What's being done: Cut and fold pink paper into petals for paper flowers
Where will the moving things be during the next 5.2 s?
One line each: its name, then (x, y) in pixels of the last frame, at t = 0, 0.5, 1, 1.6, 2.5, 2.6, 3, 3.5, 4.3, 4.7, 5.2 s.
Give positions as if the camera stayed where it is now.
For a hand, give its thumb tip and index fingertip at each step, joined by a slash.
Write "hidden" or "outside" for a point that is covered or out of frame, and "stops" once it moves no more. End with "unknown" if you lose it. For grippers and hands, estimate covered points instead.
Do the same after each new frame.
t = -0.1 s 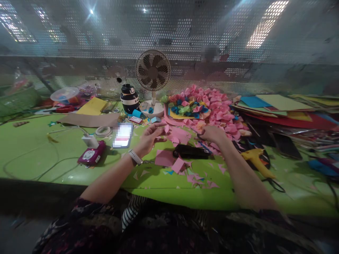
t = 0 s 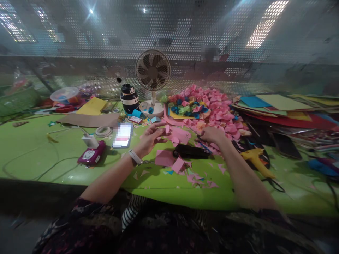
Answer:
black-handled scissors: (202, 143) hidden hidden hidden hidden hidden hidden hidden hidden (207, 137) hidden
small pink paper petal: (166, 129) (169, 131) (174, 135) (176, 132) (180, 130) (183, 126) (182, 128) (174, 128) (178, 133) stops
left hand: (166, 129)/(166, 125) (169, 134)/(167, 132) (170, 138)/(170, 137) (171, 137)/(171, 129) (172, 137)/(171, 132) (170, 136)/(169, 132) (168, 137)/(164, 137) (169, 133)/(167, 132) (177, 136)/(173, 130) (178, 138)/(172, 132) (177, 137)/(170, 127)
right hand: (198, 138)/(202, 139) (185, 129)/(183, 130) (176, 135)/(175, 137) (178, 130)/(179, 131) (178, 128)/(181, 130) (183, 126)/(187, 128) (185, 132)/(185, 132) (186, 131)/(181, 130) (184, 134)/(177, 127) (180, 134)/(174, 130) (177, 132)/(183, 138)

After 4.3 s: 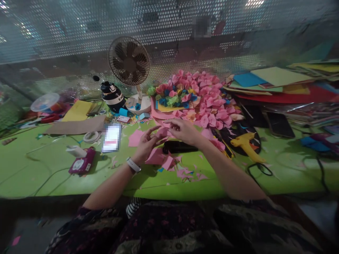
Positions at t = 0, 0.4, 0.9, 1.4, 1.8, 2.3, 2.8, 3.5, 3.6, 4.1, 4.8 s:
left hand: (161, 134)/(159, 128) (162, 136)/(158, 129) (161, 136)/(155, 125) (161, 136)/(158, 128) (161, 136)/(159, 130) (161, 135)/(160, 132) stops
right hand: (170, 130)/(162, 123) (166, 131)/(160, 127) (161, 130)/(169, 134) (162, 134)/(169, 136) (162, 136)/(168, 135) (161, 135)/(168, 134) (161, 137)/(168, 135) (161, 135)/(169, 137) (160, 135)/(169, 136) (160, 135)/(168, 137) (161, 134)/(166, 133)

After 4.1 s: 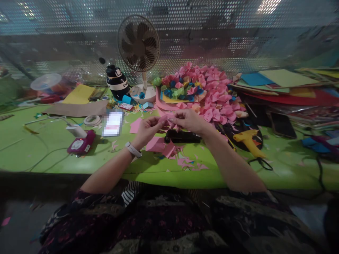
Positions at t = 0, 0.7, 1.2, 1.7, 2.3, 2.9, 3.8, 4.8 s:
small pink paper petal: (167, 118) (167, 116) (166, 118) (166, 120) (166, 120) (166, 120) (164, 125) (165, 133)
left hand: (168, 121)/(165, 122) (165, 119)/(164, 120) (167, 121)/(164, 123) (165, 124)/(164, 125) (164, 123)/(163, 123) (164, 124)/(163, 123) (163, 126)/(157, 126) (168, 139)/(164, 137)
right hand: (165, 121)/(172, 124) (166, 120)/(171, 121) (166, 121)/(172, 122) (166, 124)/(171, 125) (165, 124)/(170, 124) (164, 123)/(170, 124) (168, 123)/(169, 121) (164, 121)/(164, 117)

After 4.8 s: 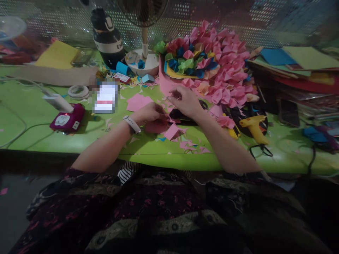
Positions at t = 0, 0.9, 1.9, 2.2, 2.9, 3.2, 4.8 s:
folded pink paper rectangle: (171, 132) (171, 132) (171, 132) (171, 132) (174, 134) (174, 134) (170, 148)
left hand: (170, 120)/(166, 118) (170, 120)/(166, 118) (170, 119)/(167, 118) (170, 120)/(166, 118) (175, 128)/(173, 126) (172, 126)/(174, 126) (202, 100)/(187, 110)
right hand: (167, 99)/(168, 94) (168, 101)/(166, 102) stops

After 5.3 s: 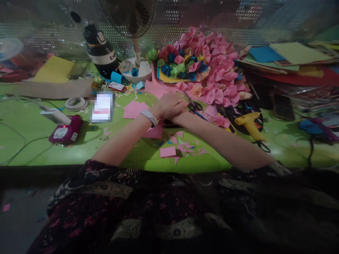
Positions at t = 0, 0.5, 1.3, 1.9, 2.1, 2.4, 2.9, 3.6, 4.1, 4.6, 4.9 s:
small pink paper petal: hidden hidden (163, 114) (160, 97) (159, 95) (159, 97) (160, 99) (164, 105) (163, 100) (166, 103) (164, 104)
black stapler: (172, 123) (171, 124) (173, 122) (179, 121) stops

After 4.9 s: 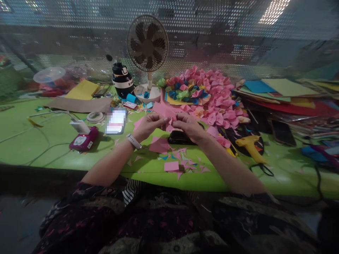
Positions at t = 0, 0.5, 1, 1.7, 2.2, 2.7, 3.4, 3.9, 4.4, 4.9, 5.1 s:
left hand: (170, 119)/(165, 127) (168, 122)/(166, 124) (167, 119)/(170, 113) (167, 119)/(170, 114) (167, 119)/(170, 114) (167, 119)/(170, 114) (168, 120)/(171, 115) (169, 119)/(168, 116) (168, 118)/(168, 118) (171, 118)/(169, 120) (172, 117)/(170, 116)
right hand: (170, 124)/(170, 122) (172, 119)/(174, 119) (171, 117)/(174, 117) (172, 118)/(173, 117) (171, 118)/(172, 117) (171, 118)/(172, 117) (172, 120)/(172, 118) (173, 120)/(164, 114) (173, 119)/(167, 113) (172, 119)/(166, 117) (173, 116)/(169, 113)

